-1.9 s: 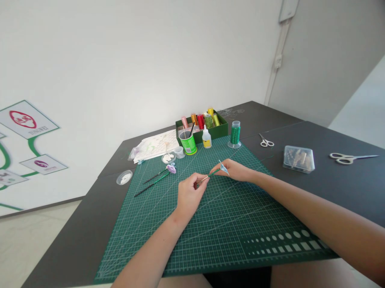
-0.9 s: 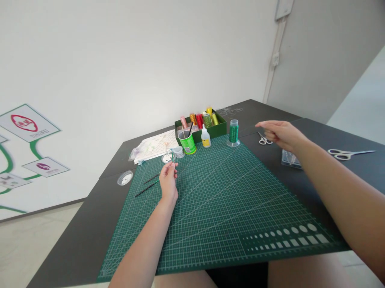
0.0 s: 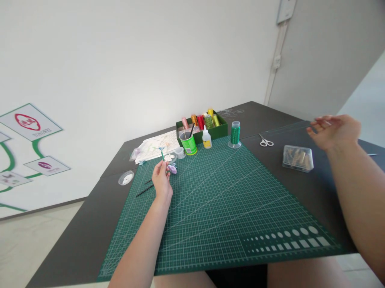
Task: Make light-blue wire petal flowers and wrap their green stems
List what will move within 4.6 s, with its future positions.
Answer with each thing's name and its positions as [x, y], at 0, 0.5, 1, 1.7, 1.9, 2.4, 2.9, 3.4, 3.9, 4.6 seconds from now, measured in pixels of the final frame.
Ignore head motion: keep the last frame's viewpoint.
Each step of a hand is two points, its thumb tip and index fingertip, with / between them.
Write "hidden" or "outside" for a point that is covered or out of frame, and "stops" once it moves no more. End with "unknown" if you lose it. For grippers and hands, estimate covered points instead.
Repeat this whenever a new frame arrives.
light-blue wire petal flower with green-wrapped stem: [162, 152] [159, 152] [159, 152] [204, 157] [207, 160] [204, 160] [231, 186] [235, 186] [217, 166] [201, 158]
left hand: [167, 161]/[164, 161] [164, 161]/[161, 161] [164, 160]/[162, 161] [200, 170]/[198, 170] [204, 172]/[203, 173] [200, 171]/[198, 170] [213, 189]/[216, 191] [217, 189]/[220, 191] [207, 178]/[208, 175] [201, 171]/[198, 170]
right hand: [326, 118]/[328, 120] [358, 114]/[347, 110] unknown

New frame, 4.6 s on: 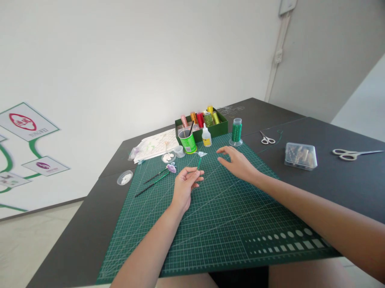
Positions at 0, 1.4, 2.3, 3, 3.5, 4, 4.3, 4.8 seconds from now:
light-blue wire petal flower with green-wrapped stem: [201, 157] [229, 144] [204, 185] [205, 181] [206, 184] [207, 186] [207, 183] [209, 179]
left hand: [201, 171]/[197, 170] [198, 170]/[200, 168] [191, 176]/[201, 182] [212, 191]/[208, 172] [216, 199]/[213, 179] [211, 198]/[218, 179] [213, 194]/[219, 179] [201, 206]/[192, 168]
right hand: [218, 159]/[216, 157] [225, 150]/[225, 154] [209, 183]/[209, 187] [211, 181]/[212, 186] [211, 183]/[214, 190] [211, 184]/[215, 191] [211, 184]/[214, 189] [210, 185]/[222, 191]

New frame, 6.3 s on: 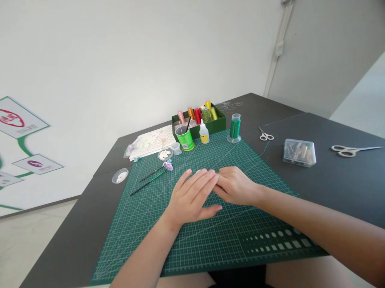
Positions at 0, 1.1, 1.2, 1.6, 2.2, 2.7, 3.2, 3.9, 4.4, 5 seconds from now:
light-blue wire petal flower with green-wrapped stem: [200, 172] [205, 170] [204, 172] [206, 184] [201, 180] [201, 179] [206, 168] [203, 168] [203, 171] [212, 151]
left hand: [222, 211]/[217, 178] [201, 202]/[198, 167] [202, 205]/[195, 165] [212, 214]/[214, 179] [202, 182]/[202, 170] [180, 167]/[195, 160] [190, 170]/[201, 163] [190, 171]/[198, 173] [183, 168]/[200, 168] [203, 171]/[212, 177]
right hand: [211, 181]/[214, 189] [207, 180]/[215, 184] [207, 181]/[214, 186] [207, 188]/[211, 192] [206, 184]/[208, 189] [205, 184]/[205, 187] [207, 175]/[217, 182] [206, 175]/[216, 182] [206, 178]/[213, 185] [208, 160]/[210, 162]

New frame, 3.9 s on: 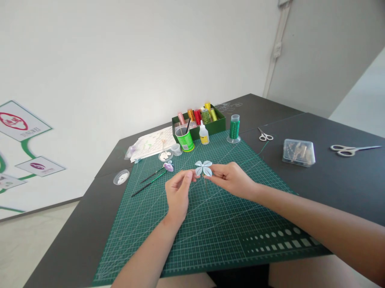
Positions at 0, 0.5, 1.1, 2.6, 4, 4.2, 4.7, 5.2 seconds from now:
light-blue wire petal flower with green-wrapped stem: [203, 169] [203, 171] [212, 151] [204, 171] [201, 178] [202, 177] [201, 177] [212, 151]
left hand: [190, 171]/[198, 174] [183, 169]/[200, 169] [203, 171]/[212, 178] [185, 176]/[196, 161] [200, 186]/[204, 172] [204, 190]/[204, 170] [187, 181]/[196, 160] [213, 178]/[216, 178]
right hand: [206, 175]/[216, 183] [206, 178]/[213, 185] [208, 160]/[210, 162] [203, 182]/[210, 185] [204, 186]/[209, 190] [203, 187]/[209, 191] [203, 185]/[208, 189] [208, 160]/[210, 160]

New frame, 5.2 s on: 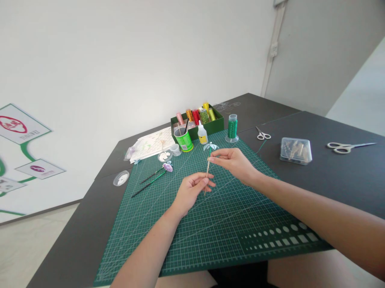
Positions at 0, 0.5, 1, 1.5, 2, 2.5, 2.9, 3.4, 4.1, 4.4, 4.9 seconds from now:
light-blue wire petal flower with green-wrapped stem: [210, 150] [208, 150] [201, 163] [205, 160] [207, 166] [230, 188] [197, 156] [200, 157] [205, 160] [208, 161] [204, 159]
left hand: [211, 178]/[214, 178] [212, 179]/[214, 180] [204, 172]/[206, 168] [204, 173]/[206, 167] [201, 176]/[204, 177] [216, 191]/[220, 194] [193, 169]/[193, 163] [198, 170]/[200, 166] [202, 173]/[205, 169] [205, 174]/[208, 170] [201, 172]/[204, 167]
right hand: [206, 159]/[208, 160] [207, 159]/[204, 163] [201, 173]/[201, 177] [202, 171]/[201, 175] [204, 175]/[206, 182] [209, 161]/[205, 162] [208, 167]/[208, 171] [216, 152]/[218, 159] [211, 162]/[210, 166] [211, 163]/[209, 167] [215, 151]/[215, 152]

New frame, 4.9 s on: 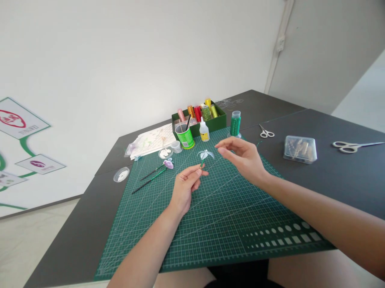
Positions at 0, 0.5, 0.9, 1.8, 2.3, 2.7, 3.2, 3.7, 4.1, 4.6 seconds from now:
light-blue wire petal flower with green-wrapped stem: [206, 157] [207, 158] [205, 158] [205, 160] [235, 189] [234, 184] [187, 149] [154, 148] [144, 148] [175, 150]
left hand: [203, 170]/[205, 165] [204, 170]/[207, 166] [202, 170]/[204, 165] [199, 171]/[200, 169] [219, 193]/[223, 196] [218, 189]/[221, 191] [185, 162]/[185, 158] [160, 157]/[157, 154] [150, 156]/[147, 154] [178, 159]/[177, 155]
right hand: [218, 148]/[217, 149] [213, 155]/[211, 150] [213, 156]/[205, 149] [207, 176]/[201, 178] [210, 158]/[205, 163] [211, 158]/[207, 163] [213, 155]/[208, 159] [279, 106]/[275, 109] [334, 100]/[327, 93] [295, 105]/[297, 100]

